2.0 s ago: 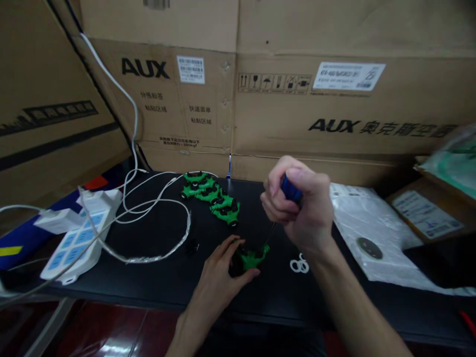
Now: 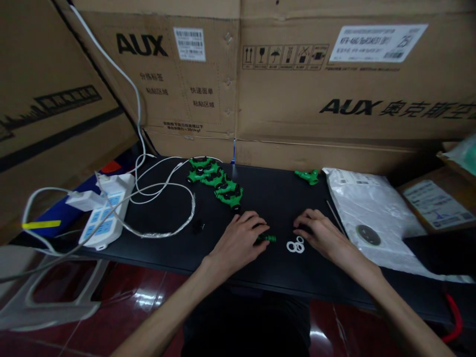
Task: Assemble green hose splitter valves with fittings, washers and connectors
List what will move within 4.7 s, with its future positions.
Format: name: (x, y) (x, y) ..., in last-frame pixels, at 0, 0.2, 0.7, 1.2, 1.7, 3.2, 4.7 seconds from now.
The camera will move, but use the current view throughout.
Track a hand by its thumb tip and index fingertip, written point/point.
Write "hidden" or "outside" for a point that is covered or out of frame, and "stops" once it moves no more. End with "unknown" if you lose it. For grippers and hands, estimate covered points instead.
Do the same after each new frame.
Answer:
green Y hose splitter: (262, 238) (263, 236) (261, 228) (260, 232) (257, 226) (262, 228) (267, 215)
left hand: (268, 241)/(272, 231) (268, 241)/(271, 235) (266, 232)/(272, 222) (268, 229)/(267, 224) (264, 229)/(260, 232) (263, 230)/(260, 228) (261, 198)/(262, 197)
right hand: (297, 228)/(293, 230) (295, 226)/(293, 229) (279, 225)/(278, 226) (268, 225)/(267, 222) (268, 229)/(262, 233) (273, 229)/(268, 230) (268, 207)/(262, 206)

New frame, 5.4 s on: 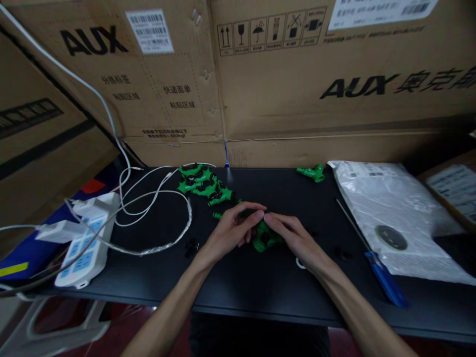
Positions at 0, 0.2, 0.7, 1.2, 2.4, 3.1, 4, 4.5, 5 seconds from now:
green Y hose splitter: (263, 235) (264, 236) (270, 232) (270, 234) (259, 232) (254, 251) (257, 252) (253, 253) (253, 256)
white ring washer: (300, 264) (300, 264) (300, 264) (300, 264) (300, 264) (300, 264) (289, 253) (259, 252) (259, 253)
left hand: (265, 213)/(267, 211) (269, 214)/(274, 215) (269, 215)/(276, 214) (266, 217)/(280, 214) (255, 204)/(257, 209) (264, 259)/(261, 239) (265, 263)/(264, 241) (263, 265)/(264, 243) (260, 263)/(265, 244)
right hand: (264, 217)/(252, 228) (265, 218)/(253, 224) (267, 215)/(254, 217) (269, 218)/(262, 228) (268, 223)/(257, 216) (297, 256)/(289, 241) (295, 255)/(289, 253) (273, 266)/(260, 261) (271, 274)/(261, 264)

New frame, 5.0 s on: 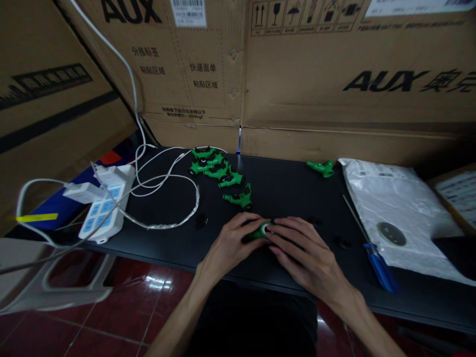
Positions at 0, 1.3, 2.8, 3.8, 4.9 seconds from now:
black threaded connector: (315, 222) (315, 222) (283, 230) (270, 232) (271, 219)
left hand: (265, 240)/(272, 223) (266, 240)/(272, 227) (266, 238)/(267, 221) (265, 239)/(266, 223) (268, 218)/(265, 221)
right hand: (276, 247)/(269, 237) (273, 250)/(265, 238) (279, 233)/(263, 220) (282, 242)/(265, 224) (277, 225)/(268, 216)

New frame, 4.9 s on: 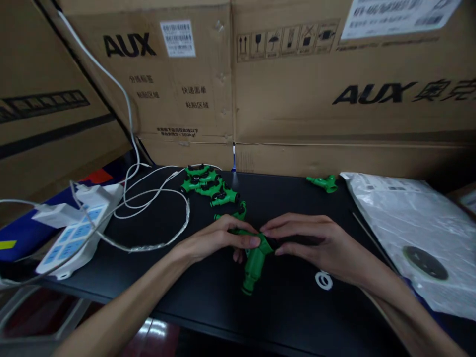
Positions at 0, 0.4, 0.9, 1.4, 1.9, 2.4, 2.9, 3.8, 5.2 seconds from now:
green Y hose splitter: (256, 254) (254, 251) (254, 253) (253, 250) (254, 249) (254, 244) (255, 242) (256, 239) (265, 258)
black threaded connector: (266, 247) (266, 241) (268, 246) (269, 244) (270, 242) (270, 242) (271, 241) (274, 242) (273, 261)
left hand: (264, 245)/(262, 248) (263, 245)/(263, 244) (262, 251)/(264, 244) (263, 250)/(264, 242) (265, 253)/(266, 240) (264, 253)/(266, 239) (267, 254)/(270, 236) (267, 253)/(272, 235) (274, 280)/(276, 253)
right hand: (275, 254)/(263, 242) (273, 251)/(262, 239) (274, 251)/(262, 239) (272, 252)/(262, 237) (270, 252)/(272, 248) (271, 256)/(267, 241) (273, 252)/(268, 235) (273, 253)/(275, 237) (300, 261)/(304, 261)

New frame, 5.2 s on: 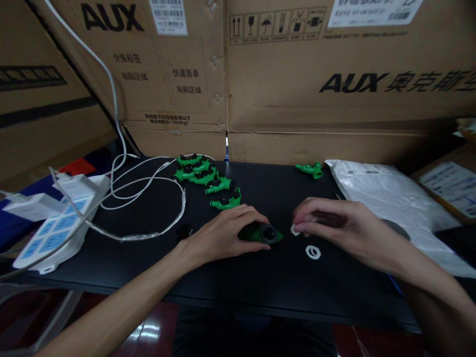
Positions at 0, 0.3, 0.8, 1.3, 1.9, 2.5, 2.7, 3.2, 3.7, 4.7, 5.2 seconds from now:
green Y hose splitter: (261, 234) (251, 233) (258, 224) (259, 216) (257, 217) (263, 209) (264, 210) (268, 207) (269, 208) (267, 208) (270, 204)
white ring washer: (295, 230) (268, 234) (268, 228) (264, 222) (263, 221) (259, 214) (262, 212) (266, 220) (268, 221) (267, 218) (264, 211)
black threaded connector: (269, 234) (270, 235) (267, 230) (260, 223) (259, 223) (257, 216) (261, 213) (264, 221) (266, 223) (264, 219) (261, 212)
left hand: (270, 252)/(271, 229) (271, 253)/(266, 230) (265, 239)/(267, 223) (257, 226)/(261, 213) (255, 227)/(259, 217) (257, 222)/(256, 209) (258, 224)/(260, 207) (261, 225)/(271, 208) (261, 226)/(274, 211) (261, 225)/(271, 208) (259, 221)/(267, 203)
right hand: (294, 229)/(297, 231) (261, 231)/(267, 230) (267, 228)/(271, 223) (263, 222)/(268, 216) (260, 223)/(264, 216) (257, 230)/(261, 210) (262, 225)/(260, 209) (267, 225)/(265, 207) (265, 226)/(264, 210) (265, 221)/(262, 208) (268, 214)/(255, 205)

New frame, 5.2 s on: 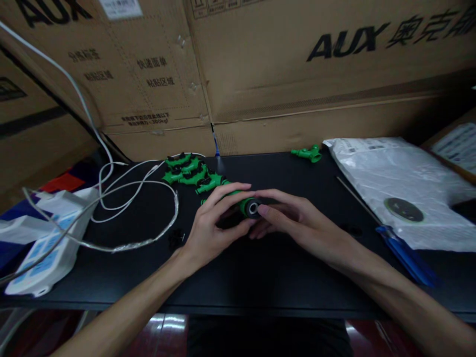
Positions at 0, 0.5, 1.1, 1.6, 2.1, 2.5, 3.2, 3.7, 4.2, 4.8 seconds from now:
green Y hose splitter: (244, 205) (244, 206) (243, 209) (246, 212) (260, 211) (259, 196) (223, 196) (221, 188) stops
green Y hose splitter: (307, 154) (307, 154) (307, 154) (307, 154) (307, 154) (307, 154) (307, 154) (307, 154) (286, 182) (242, 241)
green Y hose splitter with black fittings: (215, 198) (215, 198) (215, 198) (215, 198) (215, 198) (217, 196) (197, 207) (179, 197) stops
black threaded connector: (252, 208) (254, 212) (251, 212) (251, 204) (270, 197) (274, 190) (240, 191) (237, 186) stops
left hand: (250, 218)/(256, 198) (252, 221)/(251, 203) (254, 224)/(250, 204) (253, 218)/(255, 196) (229, 192)/(231, 182) (227, 218)/(235, 207) (190, 215)/(196, 203) (174, 216)/(181, 202) (181, 255)/(182, 239) (174, 233)/(180, 218)
right hand: (255, 211)/(244, 201) (251, 216)/(243, 207) (252, 216)/(245, 213) (257, 215)/(254, 197) (269, 202)/(268, 188) (266, 198)/(266, 193) (237, 197)/(237, 189) (273, 169)/(275, 161) unknown

